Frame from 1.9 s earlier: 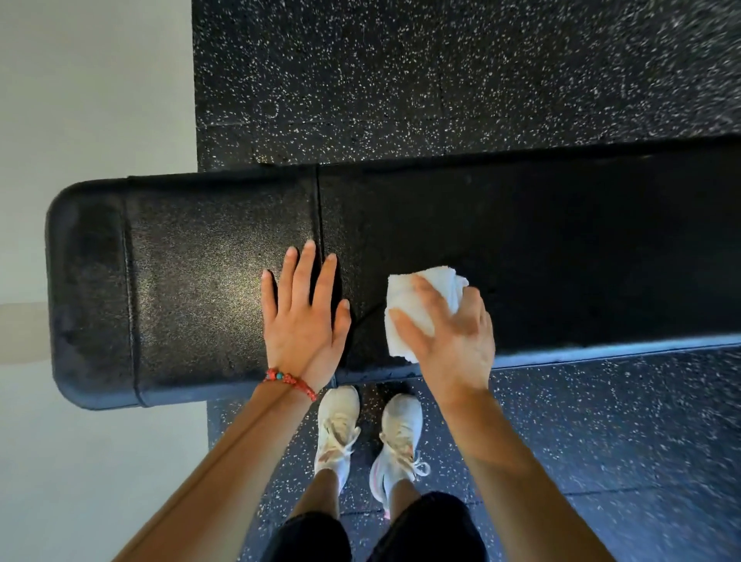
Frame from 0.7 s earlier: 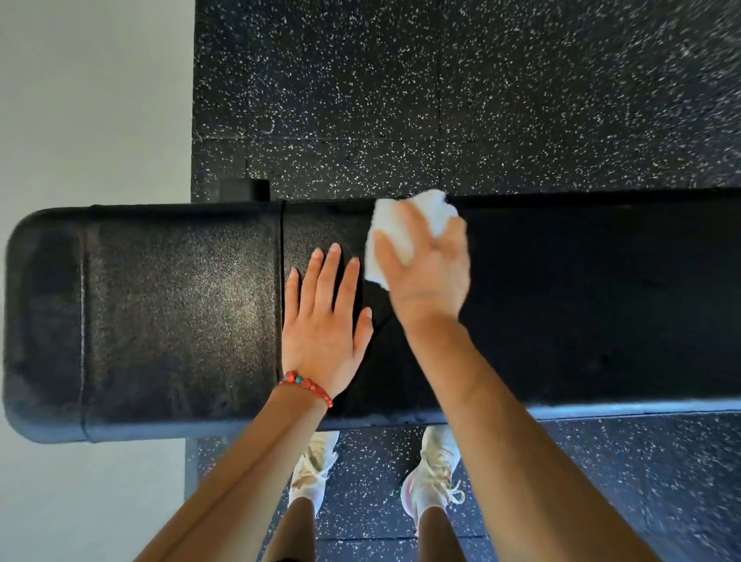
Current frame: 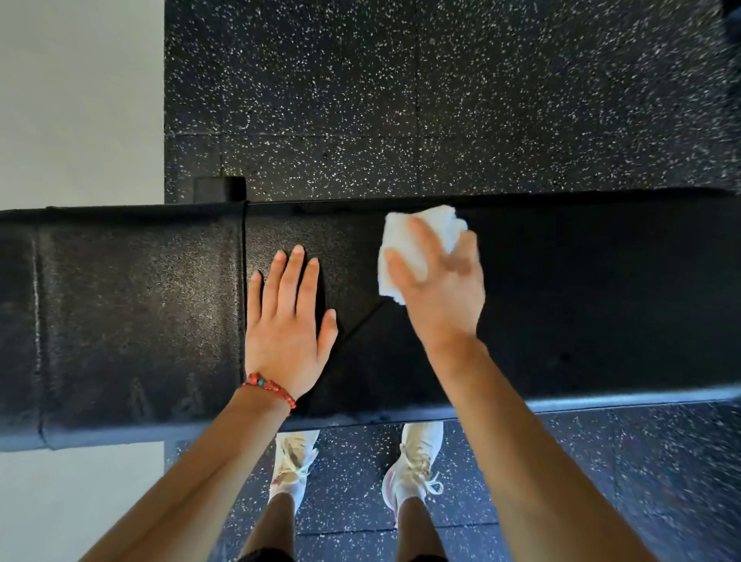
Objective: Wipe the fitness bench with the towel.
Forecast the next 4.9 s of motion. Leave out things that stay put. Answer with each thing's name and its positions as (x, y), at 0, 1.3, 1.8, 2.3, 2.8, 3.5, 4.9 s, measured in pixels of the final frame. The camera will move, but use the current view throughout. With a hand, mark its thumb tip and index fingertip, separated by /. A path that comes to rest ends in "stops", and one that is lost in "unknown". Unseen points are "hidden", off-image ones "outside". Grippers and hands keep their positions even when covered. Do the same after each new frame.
white folded towel: (419, 253) (492, 364) (586, 314) (526, 292) (570, 218) (694, 210) (602, 320)
left hand: (327, 303)/(308, 261) (401, 338)/(382, 295) (459, 332)/(440, 288) (468, 314)/(445, 273) (466, 281)/(443, 242) (523, 267)/(500, 226) (529, 340)/(503, 296)
right hand: (391, 250)/(414, 224) (478, 366)/(486, 335) (558, 300)/(579, 276) (495, 296)/(517, 265) (543, 219)/(563, 188) (663, 200)/(691, 175) (575, 321)/(596, 290)

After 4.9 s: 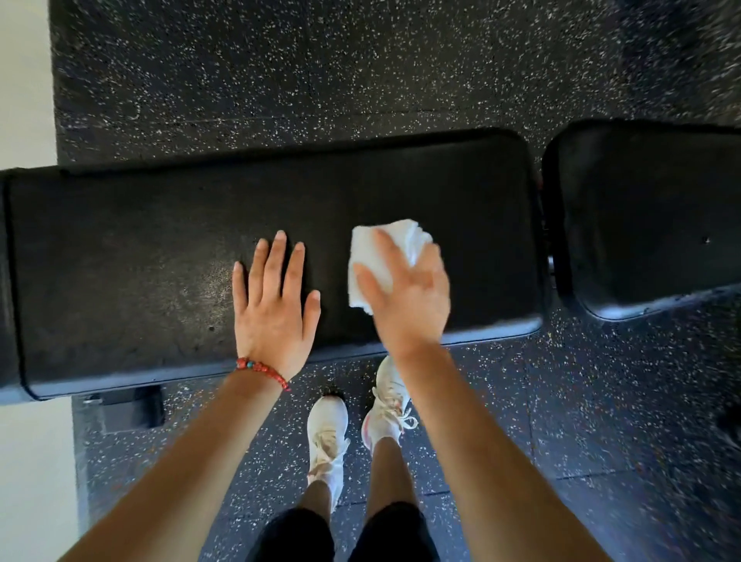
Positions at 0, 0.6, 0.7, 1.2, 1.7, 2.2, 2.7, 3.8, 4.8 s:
white folded towel: (388, 264) (385, 306) (392, 306) (510, 265) (535, 252) (640, 271) (623, 175) (739, 149) outside
left hand: (313, 289)/(294, 248) (314, 287)/(297, 247) (326, 289)/(310, 246) (360, 288)/(343, 247) (425, 266)/(402, 226) (552, 226)/(527, 189) (534, 218)/(514, 182) (606, 190)/(581, 155) (646, 197)/(628, 159)
right hand: (360, 267)/(380, 234) (359, 306)/(378, 274) (369, 305)/(382, 275) (480, 253)/(505, 227) (505, 250)/(528, 217) (613, 262)/(630, 242) (593, 170)/(623, 151) (714, 137)/outside outside

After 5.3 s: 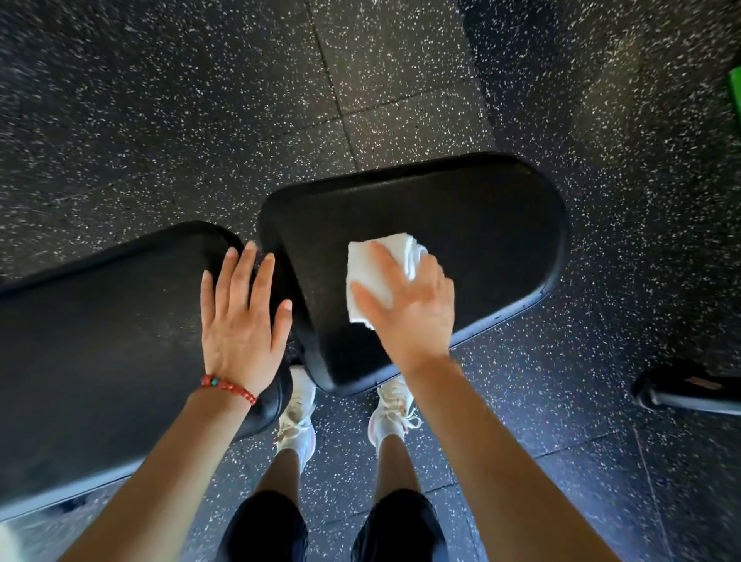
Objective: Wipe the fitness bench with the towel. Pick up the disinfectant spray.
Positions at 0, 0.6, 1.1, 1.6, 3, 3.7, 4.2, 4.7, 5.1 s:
white folded towel: (383, 278) (379, 321) (349, 352) (475, 323) (663, 516) hidden hidden hidden hidden
left hand: (282, 294)/(263, 257) (264, 325)/(248, 286) (278, 333)/(269, 291) (380, 311)/(375, 264) (444, 406)/(454, 324) unknown
right hand: (358, 286)/(380, 251) (344, 313)/(375, 288) (320, 347)/(349, 317) (449, 310)/(488, 292) (621, 474)/(705, 443) unknown

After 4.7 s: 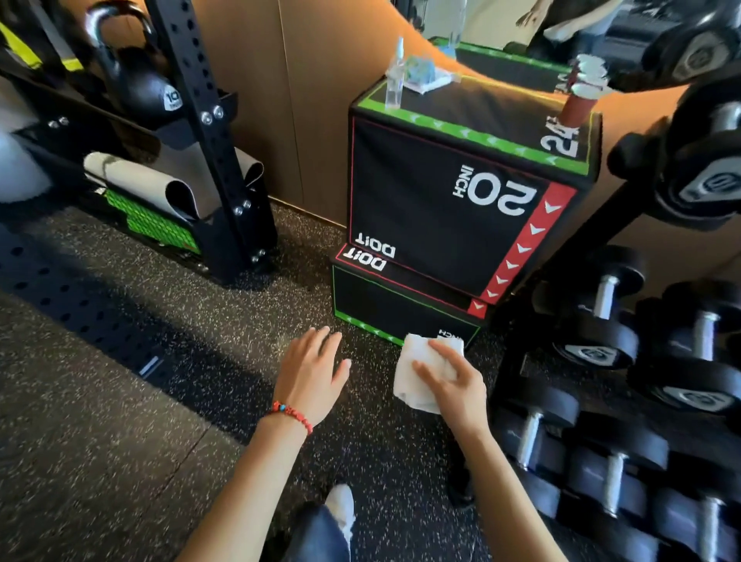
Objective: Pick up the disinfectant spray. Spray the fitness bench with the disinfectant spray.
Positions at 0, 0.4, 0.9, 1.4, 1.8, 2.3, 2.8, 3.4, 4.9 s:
white folded towel: (427, 372) (430, 263) (451, 157) (436, 113) (431, 99) (450, 101) (487, 139) (533, 304) outside
small clear spray bottle: (395, 79) (395, 79) (395, 79) (395, 79) (396, 79) (412, 81) (452, 125) (497, 260) outside
left hand: (344, 355)/(335, 331) (356, 254)/(348, 238) (389, 159)/(381, 147) (386, 90)/(378, 78) (401, 73)/(395, 67) (420, 66)/(418, 67) (466, 105)/(464, 117) (548, 245)/(517, 262) outside
right hand: (415, 360)/(425, 341) (421, 255)/(429, 241) (444, 153)/(450, 140) (430, 108)/(437, 98) (427, 96)/(434, 86) (447, 99)/(456, 87) (487, 133)/(502, 128) (538, 299)/(563, 297) outside

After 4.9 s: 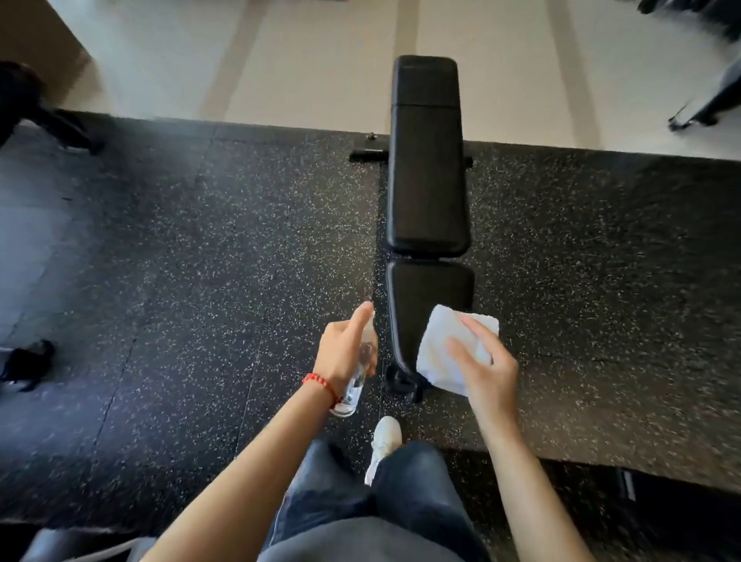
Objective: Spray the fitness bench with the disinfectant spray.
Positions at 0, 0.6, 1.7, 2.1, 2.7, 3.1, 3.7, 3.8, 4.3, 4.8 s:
white folded towel: (456, 349) (477, 303) (458, 326) (458, 259) (429, 163) (448, 136) (461, 99) (457, 92) (430, 22) outside
small clear spray bottle: (355, 369) (392, 265) (378, 282) (379, 229) (371, 158) (380, 127) (396, 90) (396, 79) (391, 20) outside
left hand: (378, 303)/(376, 351) (433, 225)/(415, 261) (428, 249)/(401, 281) (415, 194)/(399, 213) (406, 132)/(388, 144) (408, 98)/(401, 116) (417, 64)/(413, 73) (419, 51)/(415, 63) outside/(403, 5) outside
right hand: (444, 340)/(456, 317) (471, 291)/(490, 281) (455, 316)/(476, 313) (454, 251)/(474, 244) (427, 157)/(444, 154) (446, 131)/(461, 126) (457, 96)/(472, 87) (453, 89)/(467, 82) (428, 22)/(440, 15) outside

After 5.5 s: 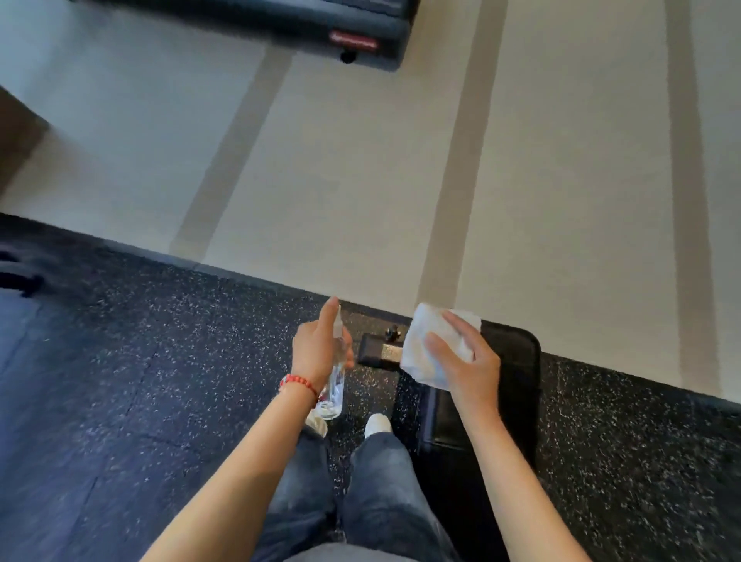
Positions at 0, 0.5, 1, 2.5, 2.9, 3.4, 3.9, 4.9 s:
white folded towel: (439, 345) (200, 243) (17, 184) outside outside outside outside outside
small clear spray bottle: (333, 371) (127, 303) outside outside outside outside outside outside
left hand: (333, 296)/(351, 343) (101, 245)/(138, 278) outside outside outside outside outside outside
right hand: (425, 336)/(439, 315) (190, 243)/(188, 217) (8, 190)/outside outside outside outside outside outside

